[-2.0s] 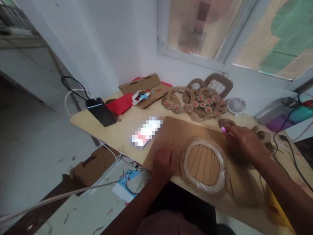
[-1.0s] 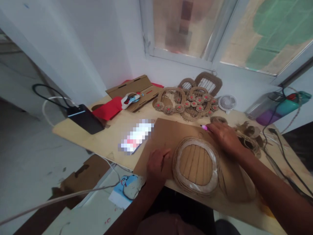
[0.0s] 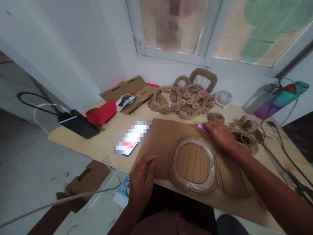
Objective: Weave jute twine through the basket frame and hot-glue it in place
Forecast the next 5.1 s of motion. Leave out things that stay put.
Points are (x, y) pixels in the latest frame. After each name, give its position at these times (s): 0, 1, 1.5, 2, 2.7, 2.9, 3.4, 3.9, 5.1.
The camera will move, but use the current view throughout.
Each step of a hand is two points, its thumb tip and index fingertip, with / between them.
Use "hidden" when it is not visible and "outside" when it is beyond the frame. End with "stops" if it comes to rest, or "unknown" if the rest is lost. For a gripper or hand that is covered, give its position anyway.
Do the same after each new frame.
pink pen: (202, 127) (239, 114) hidden hidden hidden hidden hidden (255, 141) (255, 141)
small woven jute bowl: (216, 118) (216, 118) (216, 118) (212, 118) (217, 114) (217, 118) (215, 129) (199, 136) (223, 114)
left hand: (154, 163)/(155, 159) (172, 149)/(169, 143) (165, 145)/(165, 145) (177, 148)/(176, 148) (176, 151)/(173, 150) (192, 150)/(188, 145) (221, 140)/(217, 135) (194, 138)/(197, 136) (225, 107)/(222, 107)
right hand: (202, 129)/(205, 130) (237, 119)/(238, 121) (242, 126)/(239, 128) (210, 123)/(213, 121) (221, 121)/(222, 122) (222, 127)/(222, 127) (221, 141)/(217, 139) (216, 165)/(212, 151) (236, 194)/(233, 179)

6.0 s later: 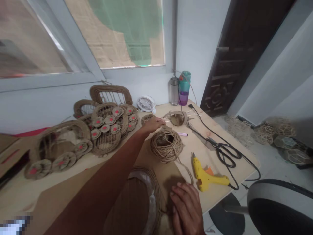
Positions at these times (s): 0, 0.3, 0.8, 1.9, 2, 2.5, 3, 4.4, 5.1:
ball of jute twine: (166, 144) (166, 144) (165, 145) (152, 138) (149, 137) (152, 144) (138, 147) stops
curled cardboard strip: (177, 118) (177, 118) (177, 118) (177, 118) (177, 118) (177, 118) (177, 118) (168, 118) (167, 120)
left hand: (166, 124)/(166, 127) (165, 134)/(168, 131) (159, 136)/(167, 131) (142, 132)/(145, 124) (138, 130)/(141, 123) (142, 137)/(146, 132) (128, 139)/(127, 131) (147, 125)/(145, 120) (63, 82)/(76, 85)
right hand: (180, 208)/(170, 198) (179, 210)/(170, 198) (179, 209)/(170, 197) (207, 199)/(205, 185) (216, 197)/(213, 182) (205, 173)/(200, 161) (181, 127)/(182, 128) (168, 118)/(167, 117) (178, 121)/(179, 121)

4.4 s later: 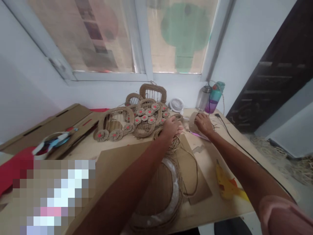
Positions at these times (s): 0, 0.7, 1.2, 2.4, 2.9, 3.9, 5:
yellow hot glue gun: (228, 186) (228, 186) (228, 186) (220, 181) (204, 181) (200, 191) outside
long translucent glue stick: hidden (168, 94) outside outside outside outside outside
left hand: (181, 122)/(179, 118) (161, 81)/(165, 84) (190, 195)/(193, 199) (202, 188)/(211, 178) (189, 190)/(197, 180) (187, 203)/(193, 191) outside
right hand: (195, 121)/(194, 120) (205, 125)/(205, 126) outside/(228, 214) outside outside outside/(268, 232) outside/(197, 221)

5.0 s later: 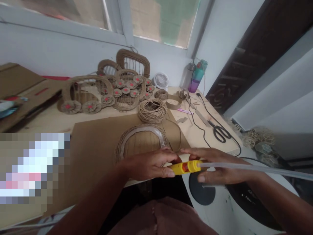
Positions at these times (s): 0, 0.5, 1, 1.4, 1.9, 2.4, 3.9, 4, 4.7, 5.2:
yellow hot glue gun: (185, 168) (192, 145) (184, 141) (177, 135) (174, 136) (174, 137) (178, 144) (178, 144) (180, 149) (180, 149)
long translucent glue stick: (254, 168) (259, 162) (242, 149) (236, 143) (233, 139) (230, 137) (234, 148) (234, 150) (238, 156) (238, 160)
left hand: (180, 176)/(183, 170) (151, 144)/(154, 140) (119, 172)/(122, 174) (113, 172)/(118, 164) (116, 170)/(119, 163) (121, 169)/(123, 161) (131, 175)/(128, 158) stops
right hand: (199, 185)/(181, 154) (195, 154)/(193, 155) (185, 148)/(189, 152) (180, 141)/(183, 144) (176, 143)/(180, 144) (177, 143)/(180, 144) (181, 150)/(183, 150) (181, 150)/(183, 150) (182, 155)/(183, 153) (181, 156)/(184, 155)

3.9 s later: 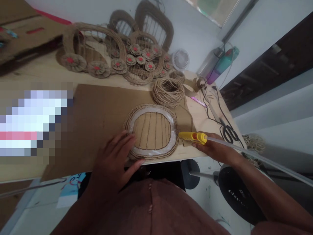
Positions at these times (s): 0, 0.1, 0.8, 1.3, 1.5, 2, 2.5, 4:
yellow hot glue gun: (194, 136) (194, 137) (195, 142) (195, 142) (190, 154) (193, 149) (192, 149) (190, 153)
long translucent glue stick: (257, 156) (256, 157) (259, 164) (259, 169) (258, 187) (259, 178) (257, 176) (256, 176)
right hand: (193, 143)/(193, 143) (194, 143)/(193, 143) (193, 148)/(192, 146) (193, 149)/(193, 148) (189, 158)/(192, 159) (190, 157)/(191, 156) (190, 156)/(191, 155) (189, 158)/(192, 159)

